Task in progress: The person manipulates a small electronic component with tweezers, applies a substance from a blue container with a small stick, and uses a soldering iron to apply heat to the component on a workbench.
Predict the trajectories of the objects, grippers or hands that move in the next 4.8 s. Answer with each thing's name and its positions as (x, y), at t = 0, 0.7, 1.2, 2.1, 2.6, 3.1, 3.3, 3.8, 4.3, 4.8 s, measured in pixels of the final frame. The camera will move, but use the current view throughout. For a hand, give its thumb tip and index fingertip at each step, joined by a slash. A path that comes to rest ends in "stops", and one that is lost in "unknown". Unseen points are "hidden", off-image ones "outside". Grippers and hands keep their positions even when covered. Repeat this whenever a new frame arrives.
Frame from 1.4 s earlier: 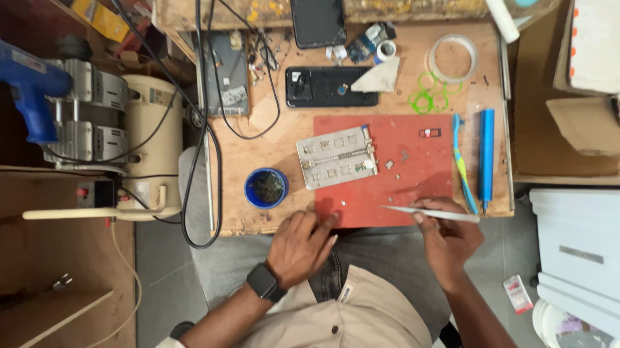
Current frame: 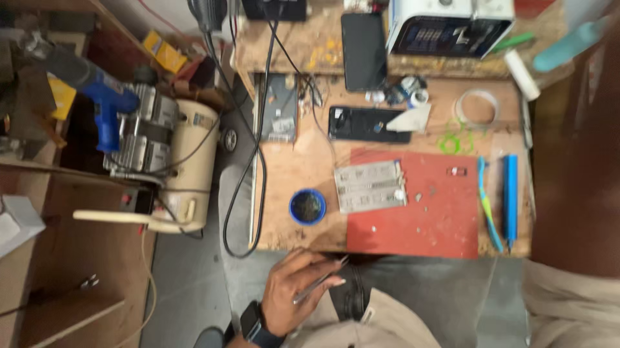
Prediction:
metal tweezers: (320, 280) (348, 247) (348, 248) (341, 245) stops
green-handled soldering iron: (510, 43) (480, 277) (488, 273) (427, 241) stops
left hand: (337, 282)/(336, 266) (365, 246)/(369, 234) (368, 235)/(366, 230) (354, 239)/(352, 234) stops
right hand: (451, 10)/(471, 4) (496, 282)/(481, 277) (496, 279)/(488, 270) (414, 235)/(416, 233) stops

